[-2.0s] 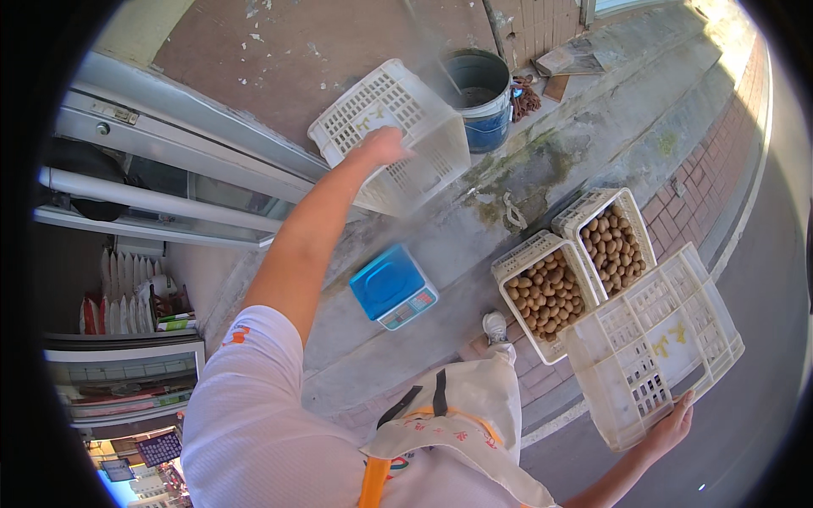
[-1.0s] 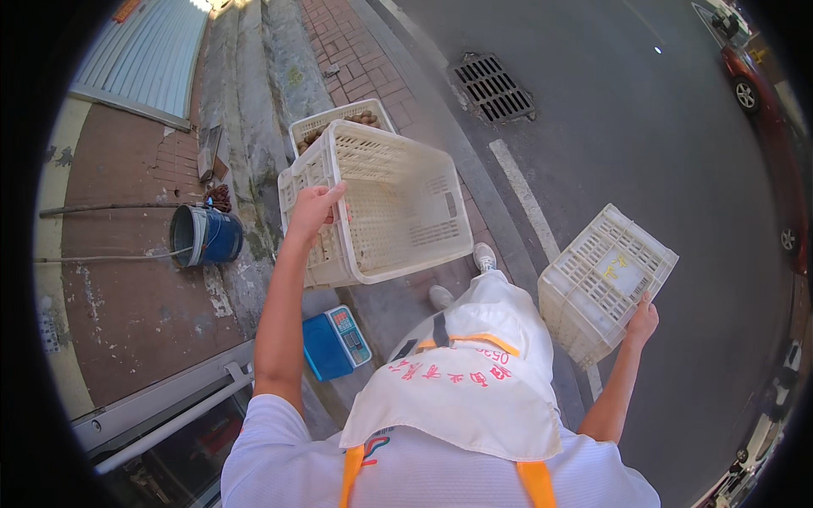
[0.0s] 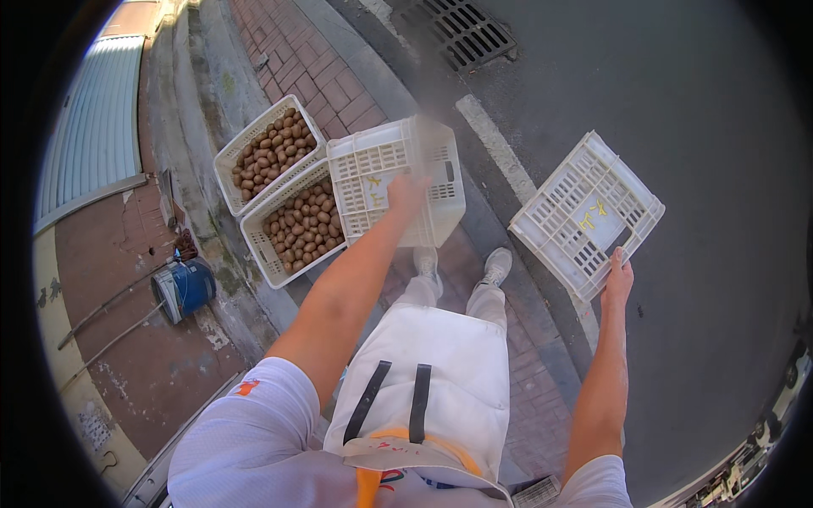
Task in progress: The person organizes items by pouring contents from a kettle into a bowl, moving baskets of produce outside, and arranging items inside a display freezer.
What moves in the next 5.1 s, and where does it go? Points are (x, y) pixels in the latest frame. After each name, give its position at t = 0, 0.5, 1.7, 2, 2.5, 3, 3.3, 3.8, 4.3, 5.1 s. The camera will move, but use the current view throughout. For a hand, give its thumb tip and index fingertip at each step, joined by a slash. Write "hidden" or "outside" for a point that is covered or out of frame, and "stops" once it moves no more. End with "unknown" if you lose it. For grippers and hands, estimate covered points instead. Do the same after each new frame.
empty white plastic crate: (396, 182) (414, 182) (450, 169) stops
empty white plastic crate: (587, 215) (589, 204) (579, 178) stops
left hand: (430, 180)/(420, 187) (459, 211)/(445, 206) (507, 486)/(511, 489) (542, 468)/(545, 468) (512, 478)/(514, 478) (509, 493)/(510, 493) outside outside outside outside
right hand: (618, 248)/(610, 249) (608, 265)/(608, 273) (521, 280)/(523, 286) (459, 357)/(465, 355) (406, 423)/(411, 423) (390, 452)/(392, 455) (373, 499)/(375, 497) (358, 497)/(358, 496) (356, 505)/(355, 507) outside/(316, 507)

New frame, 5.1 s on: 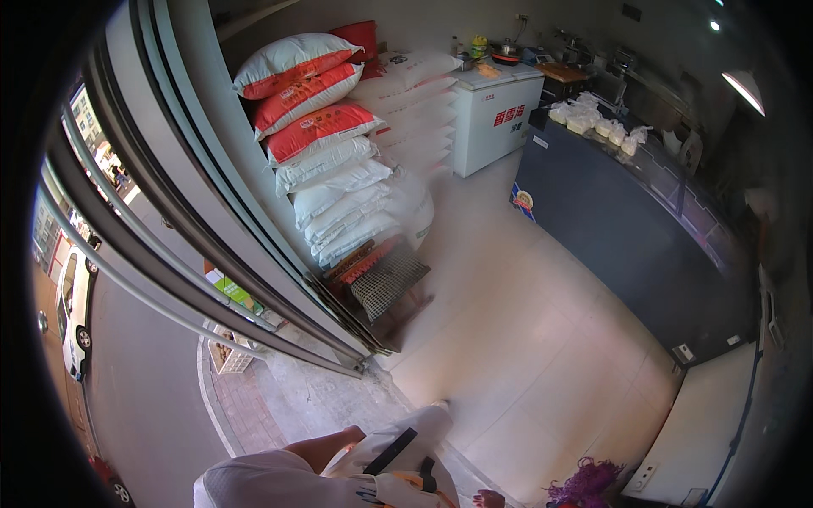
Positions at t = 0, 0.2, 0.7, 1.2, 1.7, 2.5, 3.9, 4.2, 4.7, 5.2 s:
red plastic bucket: (357, 39) (357, 39) (357, 39) (357, 39) (357, 39) (372, 37) (484, 179) (474, 171) (468, 161) (464, 171)
clear plastic bag of food: hidden hidden hidden hidden hidden hidden hidden (471, 201) (465, 166) (445, 102)
left hand: (365, 445)/(363, 445) (381, 409)/(380, 414) (413, 353)/(412, 358) (440, 305)/(439, 306) (424, 156)/(426, 160) (501, 211)/(502, 213) (504, 169)/(503, 183) (502, 167)/(498, 179) (488, 164)/(485, 174) (480, 174)/(477, 183)
right hand: (478, 493)/(478, 491) (489, 504)/(496, 503) (557, 396)/(560, 402) (579, 254)/(583, 260) (493, 137)/(494, 145) (385, 31)/(378, 34) (507, 176)/(500, 177) (496, 184)/(490, 184) (477, 151)/(474, 151) (437, 79)/(440, 74)

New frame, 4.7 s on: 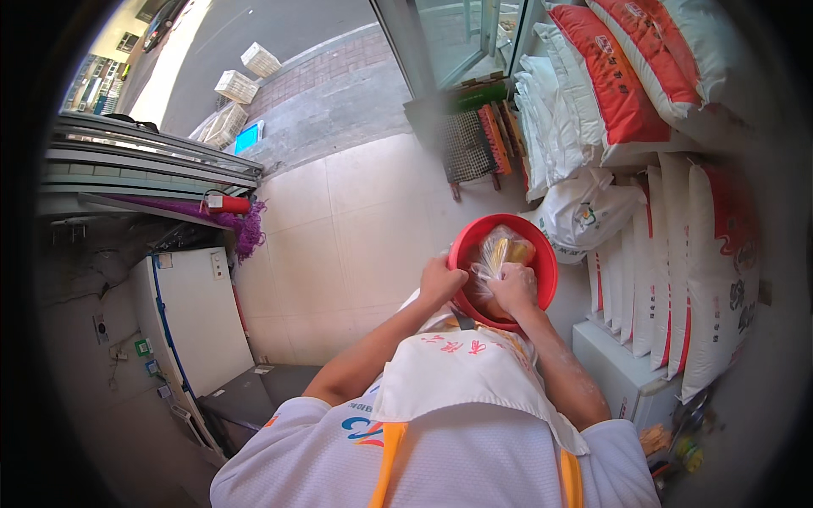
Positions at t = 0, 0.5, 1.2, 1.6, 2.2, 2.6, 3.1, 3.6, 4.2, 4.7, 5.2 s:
red plastic bucket: (503, 269) (496, 257) (432, 218) (435, 239) (448, 238) (433, 224) (400, 198) (303, 164) (238, 107) (248, 137) (269, 135)
clear plastic bag of food: (500, 262) (575, 259) (764, 230) (756, 209) (758, 202) (758, 202) hidden hidden hidden hidden hidden
left hand: (461, 275)/(460, 267) (459, 258)/(458, 252) (418, 245)/(415, 238) (422, 268)/(417, 262) (434, 268)/(430, 261) (412, 252)/(410, 250) (361, 239)/(358, 234) (268, 190)/(267, 205) (213, 127)/(212, 131) (235, 143)/(238, 151) (256, 137)/(257, 146)
right hand: (492, 278)/(502, 279) (622, 266)/(631, 279) (787, 223)/(789, 229) (773, 186)/(776, 185) (798, 191)/(804, 190) (614, 231)/(615, 219) (443, 191)/(449, 187) (334, 140)/(330, 135) (272, 63)/(281, 69) (335, 40)/(339, 44) (356, 40)/(358, 42)

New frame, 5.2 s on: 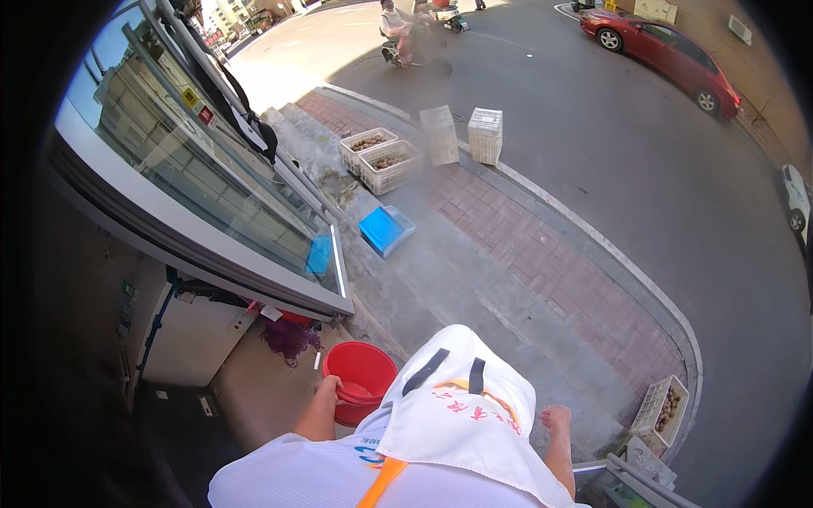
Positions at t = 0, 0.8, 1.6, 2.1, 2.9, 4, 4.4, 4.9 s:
empty white plastic crate: (438, 135) (438, 135) (438, 135) (438, 135) (436, 144) (455, 179) (457, 196) (457, 196)
red plastic bucket: (360, 380) (425, 229) (436, 199) (430, 166) (458, 147) (464, 160) (468, 168) (456, 171)
left hand: (339, 382)/(336, 379) (412, 230)/(407, 233) (435, 198)/(431, 205) (433, 167)/(431, 173) (471, 145)/(470, 153) (480, 157)/(477, 166) (469, 156)/(465, 162) (462, 175)/(464, 177)
right hand: (549, 406)/(547, 407) (548, 292)/(549, 295) (512, 155)/(513, 158) (487, 134)/(488, 137) (440, 121)/(439, 121) (458, 173)/(455, 172) (477, 156)/(476, 158) (500, 130)/(505, 133)

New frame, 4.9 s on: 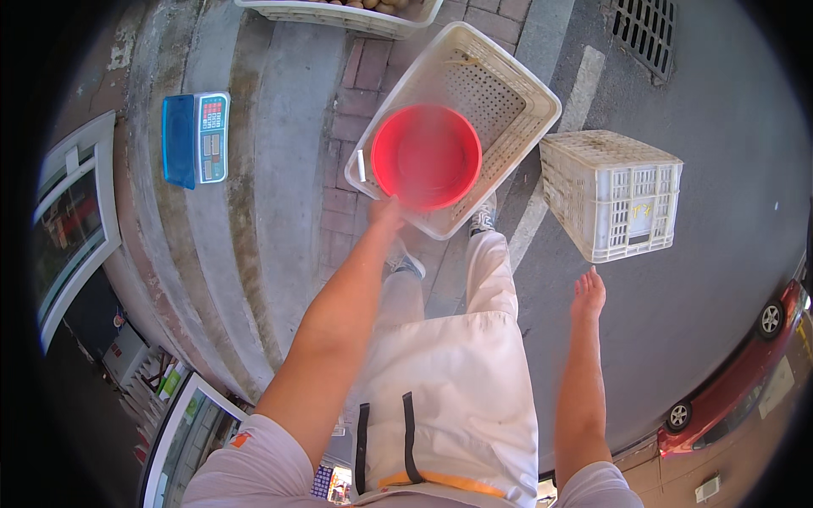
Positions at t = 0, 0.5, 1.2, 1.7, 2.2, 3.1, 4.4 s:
empty white plastic crate: (611, 194) (612, 177) (605, 227) (388, 170) (405, 183) (394, 194) hidden
left hand: (397, 203)/(397, 205) (375, 316)/(376, 318) (381, 368)/(384, 365) (365, 416)/(368, 414) (367, 422)/(369, 420) (371, 418)/(371, 420) (251, 415)/(251, 416)
right hand: (594, 270)/(591, 270) (634, 212)/(631, 207) (595, 323)/(611, 317) (392, 277)/(397, 274) (391, 265)/(399, 262) (464, 352)/(466, 346) (156, 328)/(158, 325)

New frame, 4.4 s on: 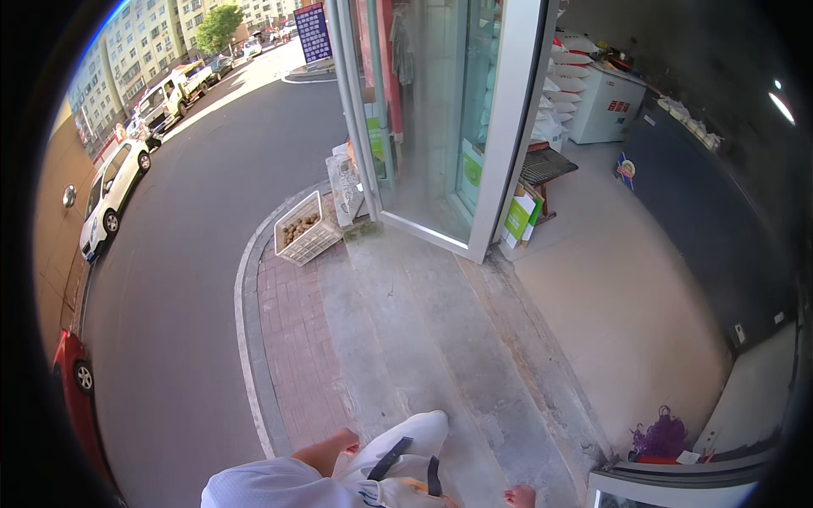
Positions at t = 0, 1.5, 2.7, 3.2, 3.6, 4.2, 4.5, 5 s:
left hand: (360, 443)/(360, 445) (543, 268)/(544, 274) (575, 144)/(575, 145) (589, 89)/(587, 89) (610, 80)/(607, 83) (629, 77)/(629, 81) (637, 88)/(636, 91) (654, 97)/(653, 100)
right hand: (514, 484)/(512, 485) (657, 387)/(655, 390) (657, 149)/(656, 151) (632, 113)/(631, 115) (626, 112)/(624, 113) (645, 113)/(644, 114) (653, 112)/(651, 112) (666, 115)/(664, 115)

